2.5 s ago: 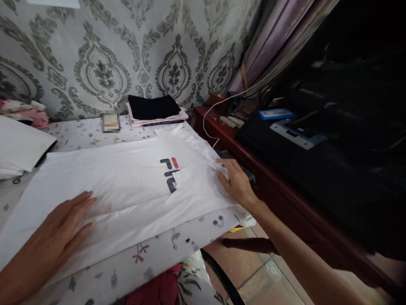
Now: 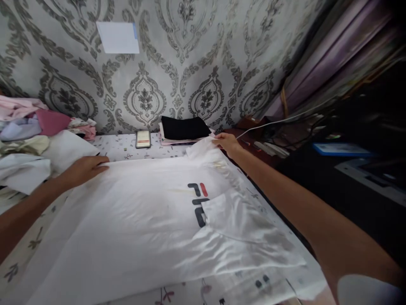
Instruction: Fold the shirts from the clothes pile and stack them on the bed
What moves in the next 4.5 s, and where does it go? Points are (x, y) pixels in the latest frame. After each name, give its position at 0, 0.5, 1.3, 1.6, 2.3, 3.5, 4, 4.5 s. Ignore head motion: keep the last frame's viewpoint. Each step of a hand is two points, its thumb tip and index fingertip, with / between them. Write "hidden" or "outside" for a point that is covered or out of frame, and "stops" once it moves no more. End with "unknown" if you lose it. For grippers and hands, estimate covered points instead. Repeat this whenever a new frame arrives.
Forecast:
white FILA T-shirt: (159, 212) (156, 231) (159, 235) (161, 234) (163, 232) (161, 237) (162, 236) (168, 222)
left hand: (108, 165)/(106, 167) (86, 198)/(93, 197) (186, 199)/(197, 197) (201, 188)/(205, 190) (204, 198)/(211, 202) (206, 219)/(210, 215) (211, 215)/(210, 216) (139, 197)/(142, 180)
right hand: (208, 139)/(213, 140) (239, 187)/(235, 174) (244, 190)/(239, 191) (246, 186)/(243, 185) (253, 199)/(246, 198) (239, 228)/(228, 216) (237, 206)/(233, 207) (207, 182)/(208, 172)

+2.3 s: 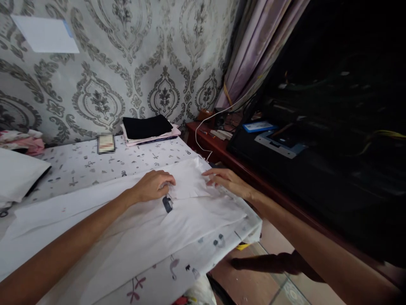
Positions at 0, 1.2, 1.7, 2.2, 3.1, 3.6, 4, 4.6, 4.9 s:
white FILA T-shirt: (132, 227) (131, 232) (131, 231) (141, 218) (139, 217) (137, 218) (138, 217) (135, 220) (134, 219)
left hand: (167, 186)/(174, 188) (171, 203)/(175, 199) (173, 198)/(174, 200) (105, 202)/(107, 185) (22, 202)/(24, 206) (64, 197)/(63, 185) (73, 208)/(71, 191) (136, 221)/(142, 203) (137, 196)/(135, 192)
right hand: (205, 176)/(202, 177) (199, 203)/(190, 196) (193, 185)/(192, 187) (173, 172)/(173, 163) (170, 173)/(170, 165) (167, 174)/(167, 165) (165, 179)/(163, 170) (130, 188)/(130, 192) (126, 186)/(127, 190)

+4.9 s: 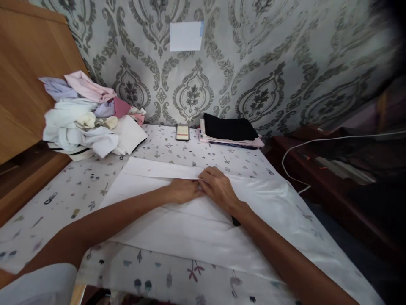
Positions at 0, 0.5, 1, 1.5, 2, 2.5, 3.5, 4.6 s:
left hand: (207, 191)/(201, 186) (138, 177)/(134, 171) (134, 170)/(134, 168) (127, 170)/(130, 172) (152, 173)/(150, 160) (157, 207)/(160, 184) (253, 197)/(251, 178) (285, 191)/(290, 195)
right hand: (201, 178)/(199, 181) (200, 184)/(196, 186) (203, 183)/(200, 188) (202, 186)/(199, 188) (227, 183)/(226, 172) (238, 192)/(237, 182) (283, 204)/(286, 190) (367, 280)/(361, 278)

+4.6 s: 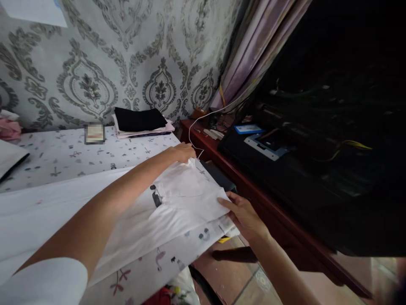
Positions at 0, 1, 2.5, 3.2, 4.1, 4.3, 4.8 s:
white FILA T-shirt: (122, 217) (85, 232) (84, 229) (84, 228) (90, 227) stops
left hand: (186, 161)/(190, 162) (99, 174)/(108, 175) (149, 160)/(151, 160) (134, 214)/(131, 178) unknown
right hand: (215, 198)/(217, 197) (101, 271)/(102, 268) (138, 232)/(136, 207) (154, 216)/(156, 197) (155, 224)/(160, 210) (127, 260)/(120, 242) (107, 272)/(99, 267)

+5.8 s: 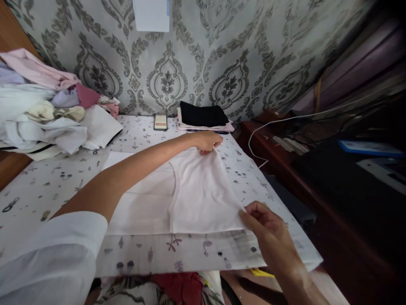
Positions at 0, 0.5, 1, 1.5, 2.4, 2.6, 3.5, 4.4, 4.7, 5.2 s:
white FILA T-shirt: (168, 191) (168, 190) (137, 187) (132, 186) (135, 192) (135, 191) (134, 195) (172, 184) (171, 184) (186, 175)
left hand: (207, 149)/(216, 151) (195, 135)/(198, 131) (129, 151)/(123, 147) (113, 157)/(116, 154) (144, 236)/(162, 204) (139, 248)/(159, 211) (155, 162)/(157, 156) (146, 168)/(150, 161) (146, 171)/(152, 161) (155, 168)/(158, 150)
right hand: (236, 207)/(247, 218) (223, 202)/(231, 206) (109, 215)/(110, 215) (99, 212)/(95, 214) (111, 176)/(106, 165) (108, 165)/(106, 156) (166, 208)/(171, 199) (215, 166)/(218, 169) (201, 184)/(200, 188) (220, 171)/(212, 169)

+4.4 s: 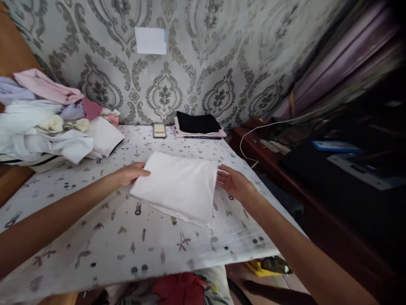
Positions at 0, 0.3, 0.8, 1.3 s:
white FILA T-shirt: (178, 186) (177, 186) (190, 177) (191, 177)
left hand: (153, 172)/(154, 167) (153, 175)/(156, 166) (163, 171)/(161, 156) (171, 170)/(168, 162)
right hand: (215, 168)/(218, 171) (204, 185)/(203, 189) (221, 171)/(213, 170) (219, 180)/(215, 175)

